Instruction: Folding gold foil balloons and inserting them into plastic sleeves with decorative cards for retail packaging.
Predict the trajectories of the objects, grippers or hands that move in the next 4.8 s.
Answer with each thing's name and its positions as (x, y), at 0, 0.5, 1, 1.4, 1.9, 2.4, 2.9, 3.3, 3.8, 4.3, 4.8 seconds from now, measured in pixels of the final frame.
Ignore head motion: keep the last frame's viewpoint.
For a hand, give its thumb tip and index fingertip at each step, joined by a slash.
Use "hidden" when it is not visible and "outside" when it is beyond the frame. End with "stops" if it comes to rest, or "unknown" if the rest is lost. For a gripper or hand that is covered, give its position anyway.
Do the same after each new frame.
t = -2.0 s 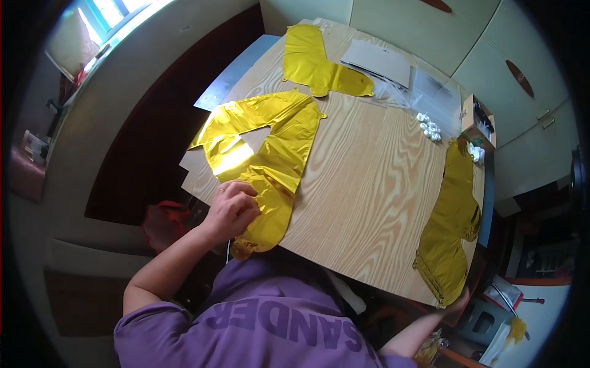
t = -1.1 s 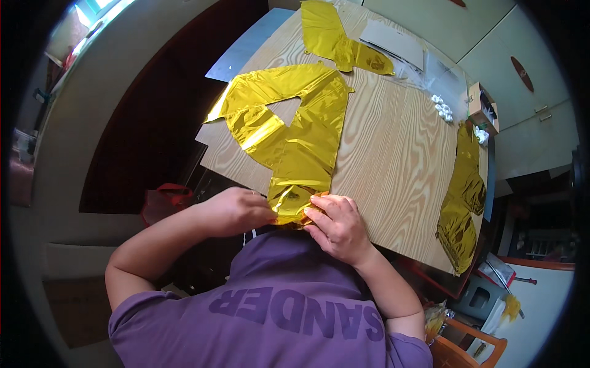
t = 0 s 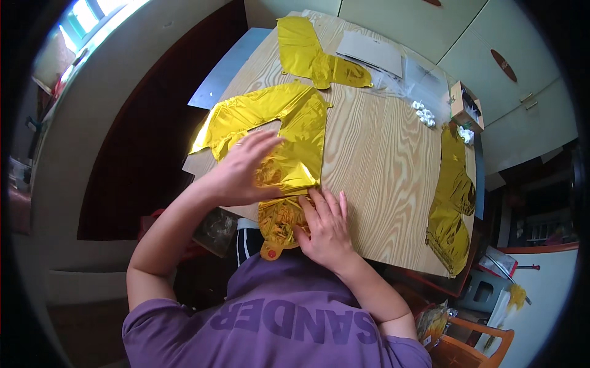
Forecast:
gold foil letter A balloon: (288, 138) (275, 134) (237, 109) (106, 139) (231, 94) (330, 184) (360, 181) (365, 161) (323, 170) stops
gold foil letter B balloon: (452, 198) (452, 198) (452, 198) (452, 198) (452, 198) (452, 198) (450, 193) (443, 192) (446, 177) (476, 176) (514, 336)
left hand: (272, 187)/(281, 138) (280, 137)/(268, 140) (193, 88)/(193, 94) (66, 133)/(67, 140) (312, 129)/(306, 122) (339, 182)/(339, 152) (372, 187)/(389, 156) (384, 223)/(394, 183) (407, 194)/(412, 173) (437, 179)/(440, 153) (437, 175)/(450, 143)
right hand: (296, 229)/(304, 193) (294, 214)/(303, 192) (292, 163)/(302, 123) (291, 164)/(302, 123) (334, 136)/(339, 122) (391, 213)/(397, 192) (449, 212)/(446, 215) (448, 166)/(453, 174) (449, 165)/(452, 167) (499, 204)/(499, 203) (511, 342)/(517, 334)

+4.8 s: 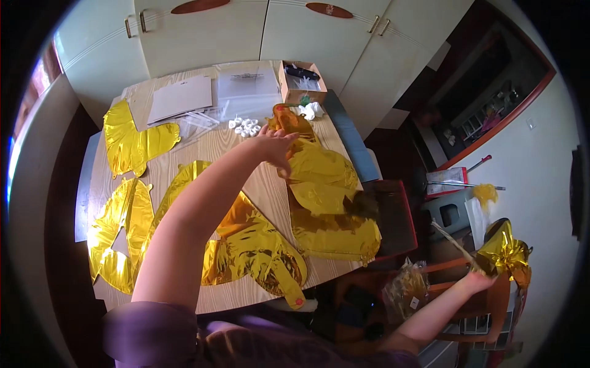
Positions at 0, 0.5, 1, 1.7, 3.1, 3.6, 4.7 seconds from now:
gold foil letter B balloon: (502, 253) (394, 183) (228, 206) (238, 217) stops
gold foil letter L balloon: (132, 145) (132, 145) (132, 145) (135, 146) (135, 136) (136, 142) (135, 130)
left hand: (294, 176)/(298, 133) (308, 174)/(303, 137) (176, 208)/(171, 189) (151, 178)/(149, 168) (141, 153)/(142, 150) (147, 174)/(148, 169) (125, 132)/(125, 134)
right hand: (502, 263)/(503, 251) (415, 173)/(408, 168) (202, 184)/(209, 182) (209, 197)/(206, 173) (158, 153)/(159, 152) (155, 152)/(156, 151) (152, 167)/(156, 155)

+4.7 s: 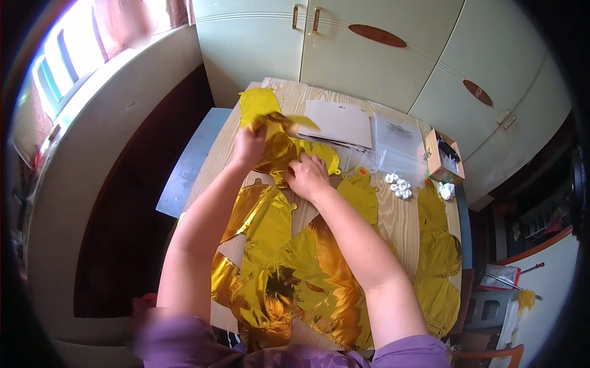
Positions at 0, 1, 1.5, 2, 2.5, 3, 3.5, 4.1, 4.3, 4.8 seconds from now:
gold foil letter L balloon: (272, 129) (229, 145) (432, 229) (375, 337) (352, 331) (342, 336) (349, 339) (359, 333) (362, 335) (362, 338)
left hand: (264, 127)/(263, 128) (238, 165)/(234, 160) (322, 308)/(340, 288) (316, 324)/(325, 304) (305, 302)/(312, 281) (315, 296)/(325, 277) (314, 301)/(328, 284) (322, 315)/(340, 295) (327, 316)/(346, 296) (322, 314)/(341, 297)
right hand: (286, 179)/(292, 167) (323, 198)/(345, 134) (465, 206)/(466, 200) (378, 340)/(381, 328) (356, 346)/(353, 337) (359, 351)/(356, 343) outside/(356, 359) (376, 350)/(369, 351) (378, 347)/(375, 347) (370, 352)/(370, 352)

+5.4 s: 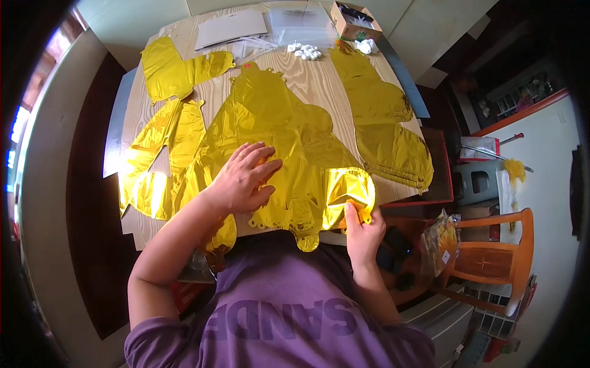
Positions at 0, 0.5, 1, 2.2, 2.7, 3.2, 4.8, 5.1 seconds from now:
gold foil letter B balloon: (316, 129) (316, 129) (316, 129) (316, 129) (316, 129) (316, 129) (311, 125) (276, 125)
gold foil letter L balloon: (293, 179) (294, 178) (287, 176) (284, 179) (282, 181) (284, 201) (270, 182) (270, 182)
left hand: (267, 189)/(279, 160) (276, 192)/(281, 160) (280, 190)/(282, 158) (275, 199)/(284, 158) (273, 194)/(284, 158) (287, 178)/(300, 159) (287, 167)/(286, 133) (287, 169)/(284, 137)
right hand: (349, 204)/(354, 202) (348, 205)/(355, 202) (352, 202)/(355, 199) (327, 192)/(325, 174) (311, 203)/(308, 176) (310, 205)/(305, 176) (320, 121)/(331, 114) (287, 129)/(287, 115)

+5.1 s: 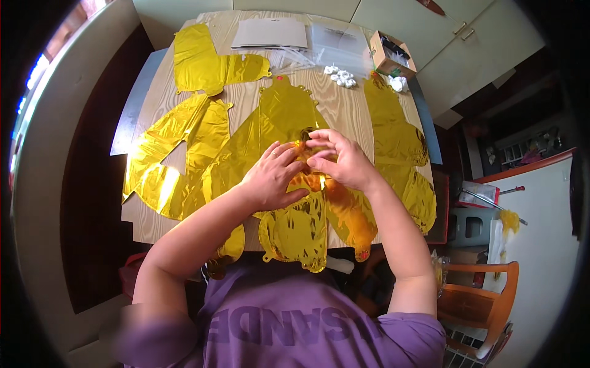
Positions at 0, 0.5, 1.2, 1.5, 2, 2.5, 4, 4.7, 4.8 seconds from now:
gold foil letter A balloon: (243, 147) (243, 147) (243, 147) (243, 147) (243, 147) (243, 147) (332, 171) (302, 179) (301, 186)
gold foil letter B balloon: (309, 152) (308, 152) (310, 154) (307, 153) (303, 153) (305, 155) (309, 164) hidden hidden
left hand: (303, 192)/(306, 160) (305, 192)/(306, 161) (305, 188)/(305, 160) (300, 188)/(302, 159) (294, 169)/(295, 141) (256, 173)/(256, 145) (297, 198)/(302, 157) (288, 196)/(301, 155) (274, 195)/(297, 153)
right hand: (313, 154)/(315, 139) (321, 160)/(315, 141) (321, 161)/(317, 138) (320, 161)/(315, 137) (315, 165)/(311, 136) (318, 165)/(318, 135) (348, 190)/(360, 181) (301, 236)/(310, 224) (295, 236)/(297, 211)

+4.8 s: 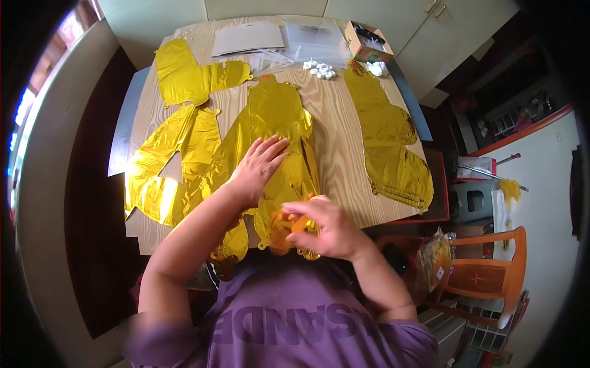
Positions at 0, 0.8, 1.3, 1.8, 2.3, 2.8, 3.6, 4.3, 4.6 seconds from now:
gold foil letter A balloon: (293, 175) (281, 184) (278, 182) (276, 177) (247, 173) (273, 164) (282, 168) (285, 167) (287, 168)
left hand: (271, 192)/(287, 148) (270, 181)/(287, 145) (300, 140)/(308, 127) (283, 117)/(282, 96) (216, 215)/(189, 187) (273, 196)/(278, 169) (253, 190)/(258, 164) (256, 179)/(255, 150) (254, 182)/(256, 151)
right hand: (295, 226)/(293, 202) (305, 173)/(303, 147) (304, 180)/(303, 148) (308, 212)/(305, 175) (310, 212)/(304, 173) (315, 208)/(305, 173) (314, 190)/(305, 172) (267, 222)/(257, 203) (264, 231)/(260, 209)

